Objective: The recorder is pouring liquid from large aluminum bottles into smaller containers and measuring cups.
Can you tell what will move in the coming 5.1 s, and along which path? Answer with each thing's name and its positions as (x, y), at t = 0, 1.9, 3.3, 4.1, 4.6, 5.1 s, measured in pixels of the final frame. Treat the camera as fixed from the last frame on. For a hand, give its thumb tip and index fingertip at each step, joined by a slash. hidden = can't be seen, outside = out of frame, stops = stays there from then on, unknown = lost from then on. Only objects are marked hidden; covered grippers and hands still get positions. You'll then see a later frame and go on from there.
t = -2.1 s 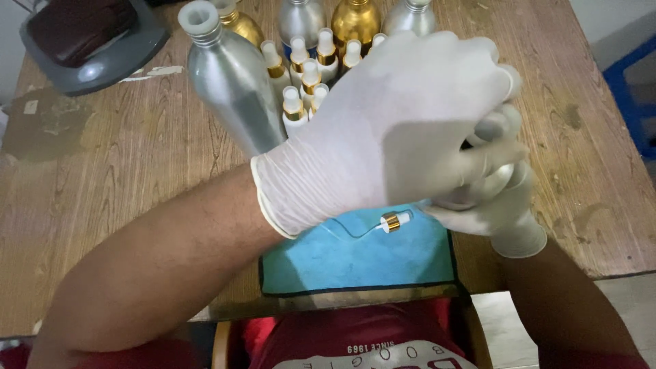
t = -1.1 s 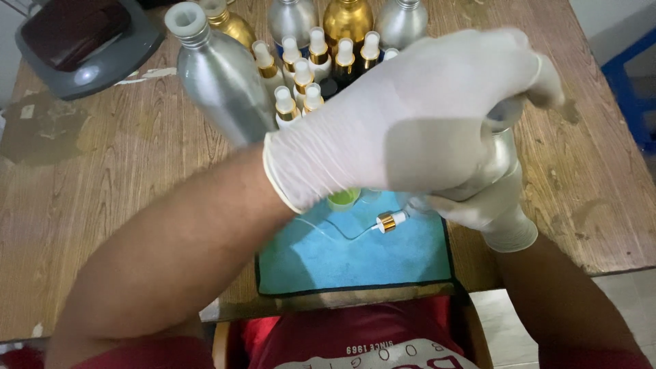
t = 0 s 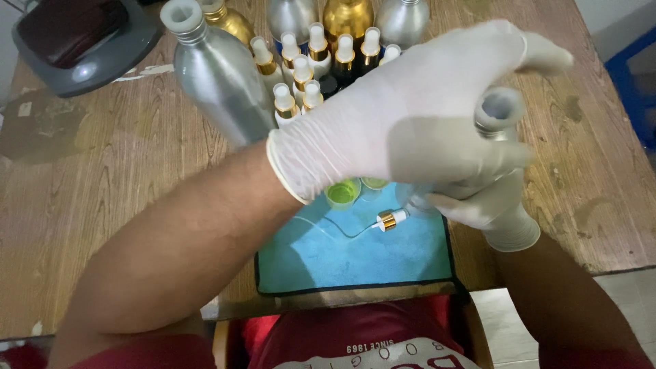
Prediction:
large aluminum bottle: (482, 169) (461, 56) (452, 59) stops
small clear measuring cup: (375, 183) (375, 183) (375, 183) (378, 184) (369, 183) (362, 185)
right hand: (427, 197)/(442, 139) (434, 87)/(487, 35) (403, 196)/(393, 172) (378, 201)/(376, 180) (382, 201)/(367, 169) (380, 198)/(363, 164)

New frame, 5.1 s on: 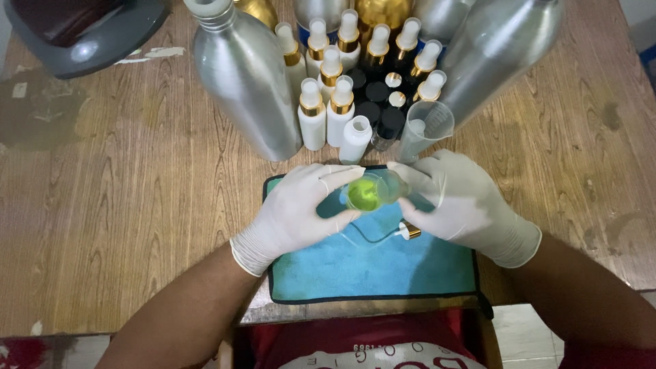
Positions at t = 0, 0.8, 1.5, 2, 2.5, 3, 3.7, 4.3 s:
small clear measuring cup: (390, 187) (383, 185) (407, 183) (412, 177) (413, 178) (414, 178) (414, 178) hidden
left hand: (358, 216)/(360, 171) (357, 214)/(359, 173) (357, 217)/(359, 173) (356, 218)/(360, 174) (356, 217)/(359, 173) (338, 215)/(335, 173) (288, 134)/(192, 79) (298, 136)/(235, 74)
right hand: (403, 200)/(390, 163) (404, 197)/(384, 173) (399, 200)/(396, 179) (399, 203)/(400, 176) (399, 203)/(400, 178) (410, 205)/(411, 176) (438, 269)/(469, 233) (396, 255)/(396, 210)

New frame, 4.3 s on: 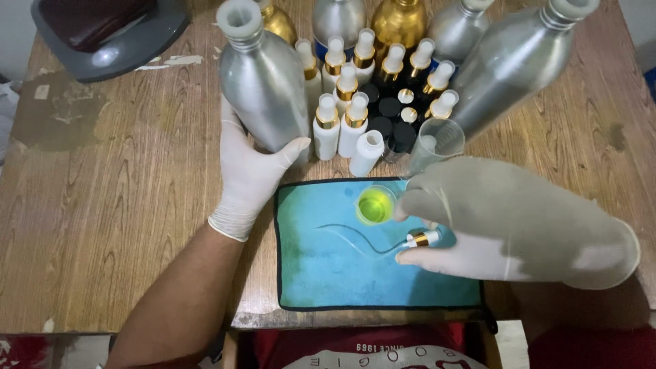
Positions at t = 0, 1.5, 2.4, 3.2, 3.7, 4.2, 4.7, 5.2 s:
large aluminum bottle: (265, 92) (303, 186) (314, 186) (308, 178) (307, 179) (311, 180) (313, 180) (310, 159)
white plastic bottle stopper: (239, 17) (307, 155) (305, 154) (305, 144) (304, 144) (304, 146) (306, 146) (347, 196)
left hand: (309, 144)/(251, 84) (308, 241)/(320, 154) (281, 181)/(346, 121) (284, 202)/(326, 106) (304, 197)/(326, 98) (292, 178)/(308, 98) (288, 184)/(324, 111) (353, 214)/(382, 168)
right hand: (402, 262)/(403, 219) (337, 227)/(325, 147) (333, 221)/(338, 151) (336, 224)/(336, 150) (335, 225)/(335, 153) (335, 223)/(335, 151) (338, 227)/(336, 152) (372, 224)/(379, 130)

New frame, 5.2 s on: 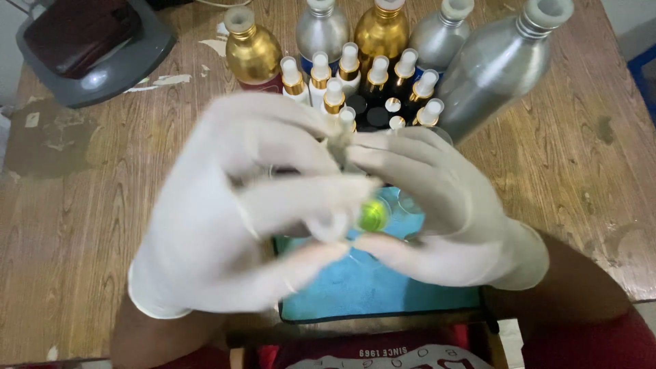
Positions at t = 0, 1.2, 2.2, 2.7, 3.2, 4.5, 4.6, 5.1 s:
large aluminum bottle: (292, 184) (296, 193) (297, 190) (298, 191) (306, 190) (324, 197) stops
small clear measuring cup: (409, 202) (409, 202) (414, 196) (413, 199) (416, 192) stops
white plastic bottle stopper: (328, 222) (433, 202) (435, 201) (435, 201) hidden hidden hidden hidden
left hand: (339, 235)/(362, 191) (320, 255)/(240, 146) (321, 250)/(268, 142) (324, 242)/(297, 151) (317, 241)/(290, 132) (321, 242)/(328, 143) (320, 243)/(328, 145) (316, 240)/(337, 141)
right hand: (361, 240)/(361, 150) (423, 218)/(426, 200) (416, 227)/(405, 192) (410, 219)/(407, 196) (408, 212)/(411, 187) (409, 214)/(416, 191) stops

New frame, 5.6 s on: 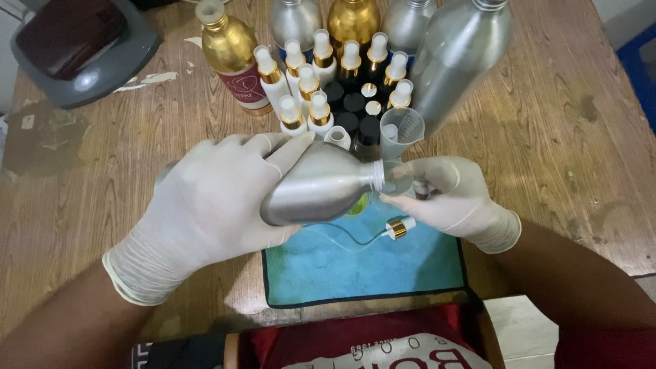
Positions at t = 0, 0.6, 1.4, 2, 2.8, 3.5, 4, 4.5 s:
large aluminum bottle: (298, 186) (298, 186) (298, 186) (297, 186) (278, 177) (264, 173) stops
small clear measuring cup: (396, 178) (395, 179) (396, 180) (395, 179) (372, 185) (361, 188) (380, 183) (382, 185)
left hand: (292, 229)/(303, 130) (289, 231)/(306, 129) (289, 231)/(306, 130) (289, 231)/(305, 131) (297, 229)/(248, 130) (295, 222)/(267, 137) stops
right hand: (388, 200)/(391, 180) (388, 201)/(391, 179) (388, 200)/(392, 180) (387, 200)/(391, 178) (377, 203)/(374, 181) (387, 199)/(372, 178) (384, 197)/(379, 177) (383, 204)/(384, 181)

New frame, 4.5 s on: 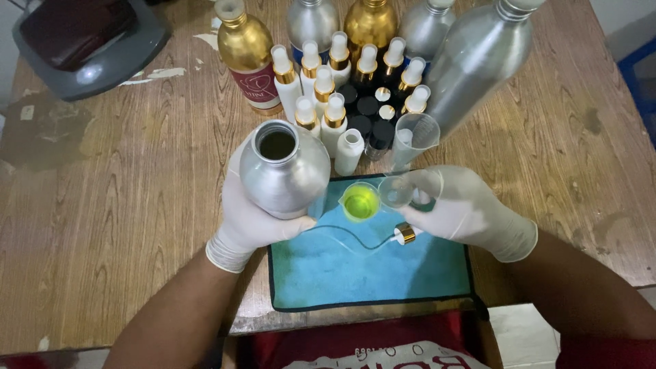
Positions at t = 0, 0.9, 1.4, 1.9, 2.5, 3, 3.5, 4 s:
white plastic bottle stopper: (421, 197) (421, 197) (464, 210) (316, 96) (276, 136) (274, 133) (278, 140) (278, 142)
left hand: (314, 227)/(290, 135) (314, 227)/(252, 121) (312, 226)/(259, 120) (313, 231)/(273, 127) (317, 231)/(291, 126) (316, 229)/(293, 133) (315, 233)/(289, 135) (319, 232)/(290, 127)
right hand: (396, 209)/(397, 187) (415, 207)/(431, 184) (463, 209)/(454, 202) (333, 118)/(350, 89) (294, 149)/(261, 131) (282, 151)/(258, 85) (292, 157)/(261, 107) (296, 151)/(265, 81)

